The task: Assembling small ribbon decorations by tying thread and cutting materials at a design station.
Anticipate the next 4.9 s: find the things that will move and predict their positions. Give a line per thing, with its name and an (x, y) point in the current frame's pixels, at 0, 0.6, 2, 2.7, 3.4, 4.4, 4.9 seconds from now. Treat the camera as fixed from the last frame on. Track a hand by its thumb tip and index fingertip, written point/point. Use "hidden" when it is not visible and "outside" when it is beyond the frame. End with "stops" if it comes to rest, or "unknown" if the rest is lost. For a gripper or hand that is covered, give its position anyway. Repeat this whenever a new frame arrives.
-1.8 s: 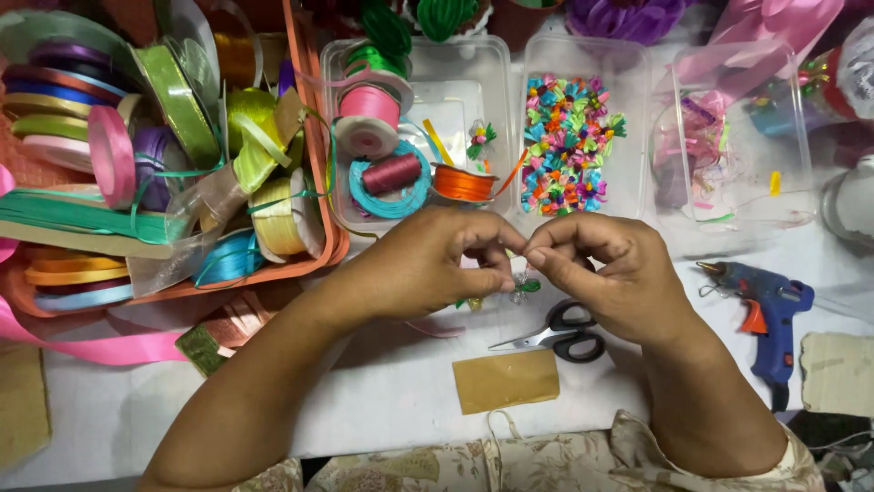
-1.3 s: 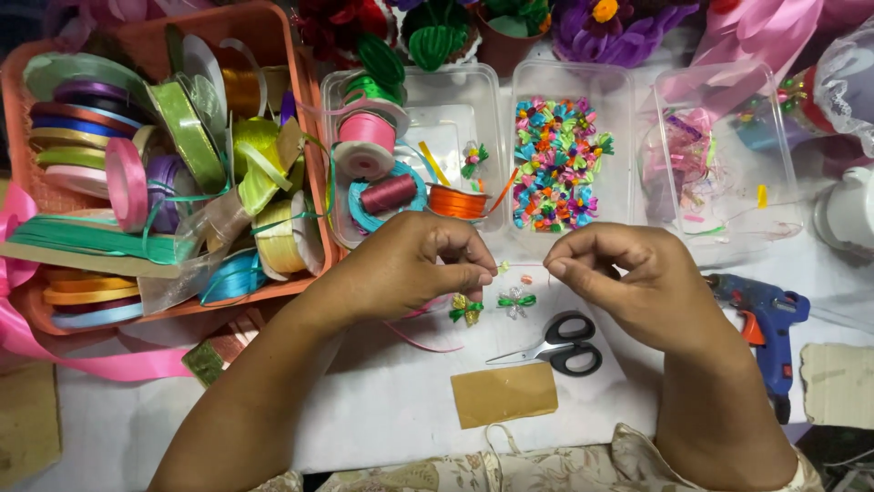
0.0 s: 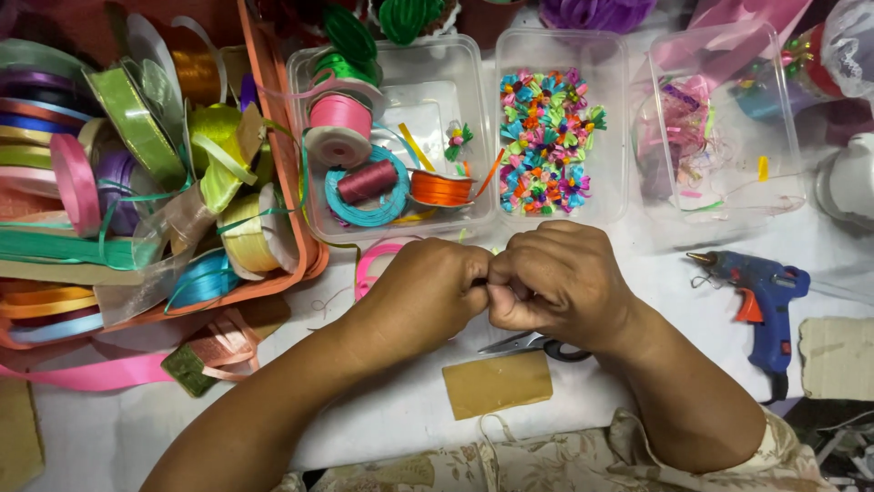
orange ribbon spool with white sides: (441, 187) (441, 187) (441, 187) (422, 115) (415, 127) stops
sewing needle: hidden hidden (396, 168) (363, 154) (362, 152) (366, 148) (377, 150)
left hand: (481, 290)/(481, 296) (499, 278)/(505, 273) (394, 179)/(397, 179) (351, 169)/(356, 162) (353, 170)/(356, 167) (354, 166)/(361, 165) (365, 167)/(371, 164)
right hand: (479, 277)/(497, 286) (763, 122)/(782, 141) (824, 121)/(812, 176) (435, 132)/(437, 102) (460, 181)/(476, 191) (463, 201)/(468, 182) (467, 195)/(443, 177)

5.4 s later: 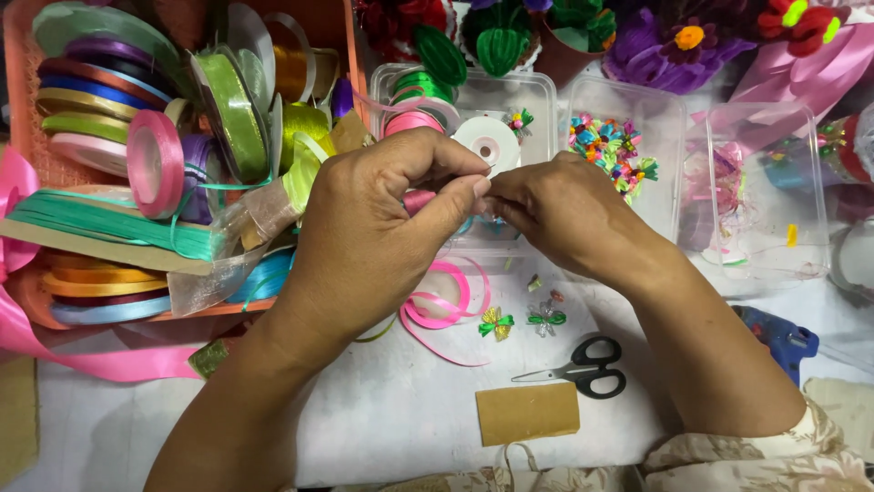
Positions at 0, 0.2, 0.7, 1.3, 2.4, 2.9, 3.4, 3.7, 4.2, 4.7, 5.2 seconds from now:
maroon thread spool: (418, 202) (418, 202) (418, 202) (418, 202) (418, 202) (418, 202) (418, 202) (418, 202) (418, 202) (418, 202) (438, 195)
silver needle threader: hidden hidden hidden (520, 205) (565, 232) hidden hidden hidden hidden hidden hidden
sewing needle: (492, 171) (493, 174) (498, 183) (515, 195) (549, 228) hidden hidden hidden hidden hidden hidden
left hand: (478, 183)/(486, 183) (476, 182)/(483, 184) (479, 186)/(488, 187) (503, 199)/(508, 206) (550, 233)/(546, 226) (552, 240)/(549, 233) (551, 241)/(549, 236) (551, 243)/(551, 237) (551, 244)/(557, 239) (528, 228)/(538, 210) (435, 203)/(434, 201)
right hand: (492, 203)/(503, 214) (511, 204)/(518, 210) (531, 208)/(518, 200) (529, 219)/(524, 204) (564, 238)/(565, 244) (573, 236)/(575, 249) (571, 239)/(576, 252) (569, 241)/(575, 253) (571, 233)/(570, 240) (587, 217)/(591, 215) (588, 221)/(594, 232)

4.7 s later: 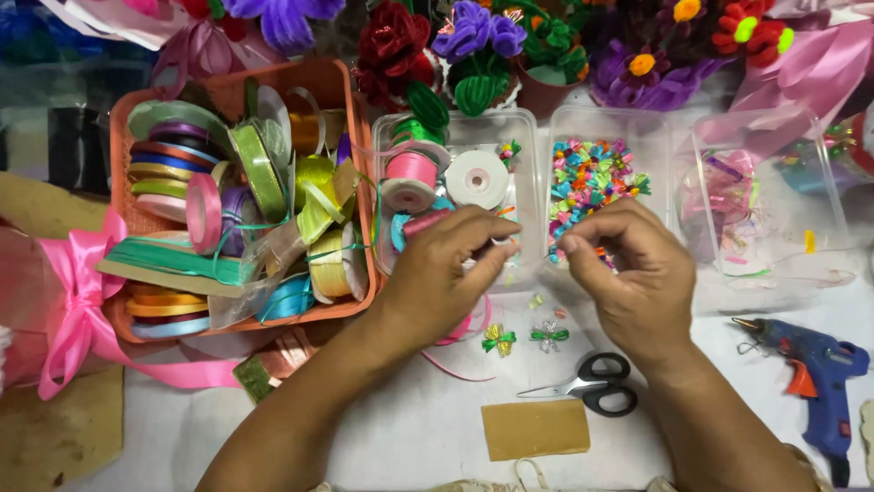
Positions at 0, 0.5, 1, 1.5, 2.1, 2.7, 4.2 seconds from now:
maroon thread spool: (426, 223) (440, 219) (457, 215) (464, 224) (529, 173) (497, 222) (496, 201)
sewing needle: hidden hidden (537, 265) hidden hidden hidden (514, 226)
left hand: (508, 247)/(516, 230) (434, 230)/(434, 228) (450, 230)/(440, 219) (472, 237)/(470, 212) (356, 274)/(380, 268) (507, 272)/(478, 166) (208, 182)/(241, 185)
right hand: (564, 235)/(569, 232) (566, 238)/(572, 248) (553, 247)/(549, 247) (488, 228)/(488, 228) (565, 170)/(565, 175) (541, 214)/(536, 219) (520, 192)/(519, 198)

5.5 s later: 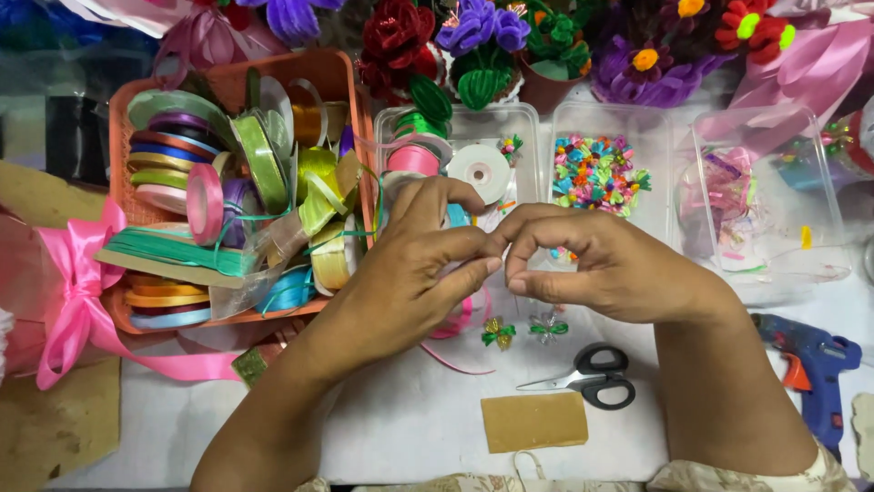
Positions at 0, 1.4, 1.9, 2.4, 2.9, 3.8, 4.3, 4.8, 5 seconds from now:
left hand: (496, 263)/(500, 267) (512, 256)/(540, 236) (530, 243)/(527, 287) (527, 251)/(526, 249) (518, 227)/(519, 227) (522, 248)/(522, 236) (536, 258)/(539, 247) (558, 265)/(560, 255) (560, 265)/(562, 257)
right hand: (516, 284)/(512, 287) (549, 279)/(550, 283) (547, 278)/(548, 278) (527, 286)/(527, 289) (516, 294)/(515, 294) (565, 259)/(565, 258) (556, 265)/(563, 234) (553, 271)/(557, 240) (552, 270)/(557, 240)

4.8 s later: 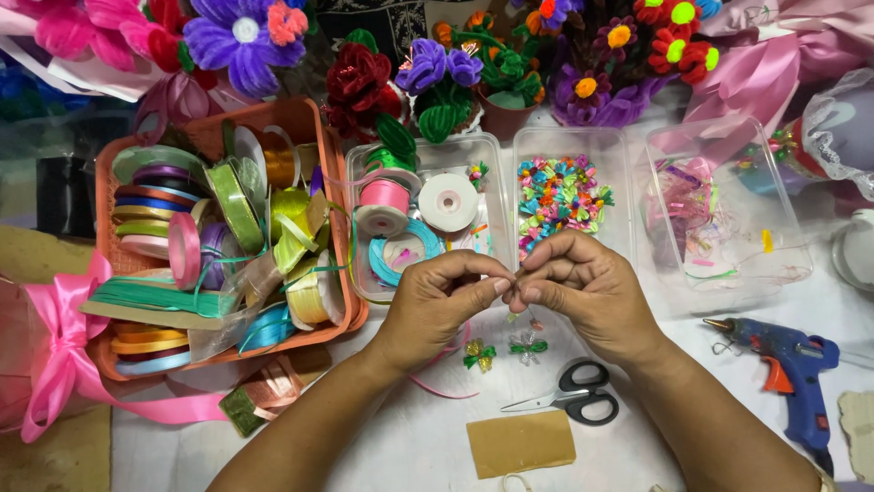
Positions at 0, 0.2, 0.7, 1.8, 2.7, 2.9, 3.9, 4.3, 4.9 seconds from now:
sewing needle: hidden hidden hidden hidden hidden hidden hidden (417, 238) (442, 233)
left hand: (521, 285)/(523, 276) (523, 285)/(525, 277) (509, 280)/(513, 271) (517, 286)/(518, 278) (414, 213)/(401, 232) (417, 226)/(409, 227) (453, 247)/(444, 265) (410, 226)/(408, 245) (429, 241)/(428, 263)
right hand: (522, 290)/(525, 260) (521, 289)/(525, 260) (527, 285)/(532, 257) (517, 291)/(522, 261) (517, 298)/(520, 265) (520, 285)/(528, 254) (517, 313)/(512, 289) (541, 332)/(550, 334) (554, 333)/(560, 342)

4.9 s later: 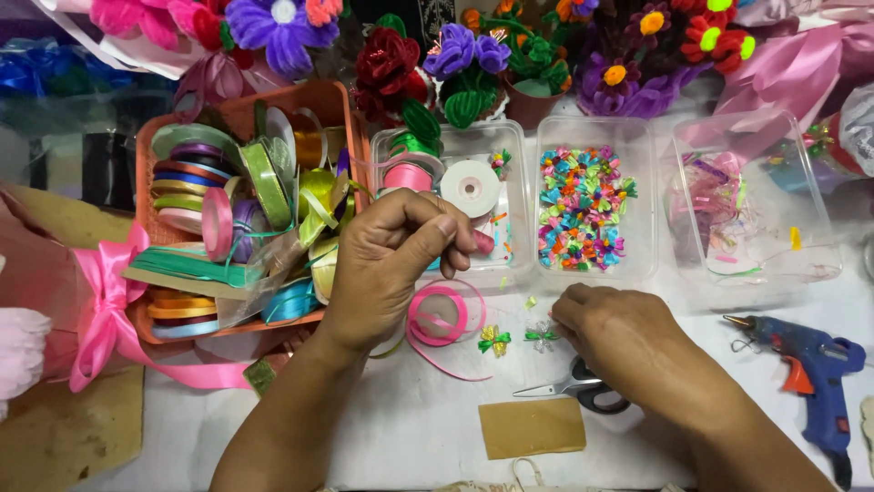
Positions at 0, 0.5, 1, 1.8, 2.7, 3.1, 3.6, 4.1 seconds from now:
maroon thread spool: (479, 242) (479, 242) (479, 242) (479, 242) (479, 242) (479, 242) (434, 240) (528, 176)
sewing needle: (466, 215) (490, 210) (493, 171) (524, 159) (474, 65) (443, 5) hidden hidden
left hand: (453, 222)/(451, 244) (497, 230)/(497, 253) (481, 175)/(488, 201) (515, 174)/(509, 207) (468, 64)/(443, 108) (462, 31)/(431, 66) outside/(427, 43) outside
right hand: (570, 324)/(576, 333) (493, 269)/(497, 261) (499, 257)/(502, 260) (476, 253)/(485, 235) (504, 220)/(503, 236) (485, 227)/(482, 213) (432, 263)/(445, 241) (525, 175)/(490, 149)

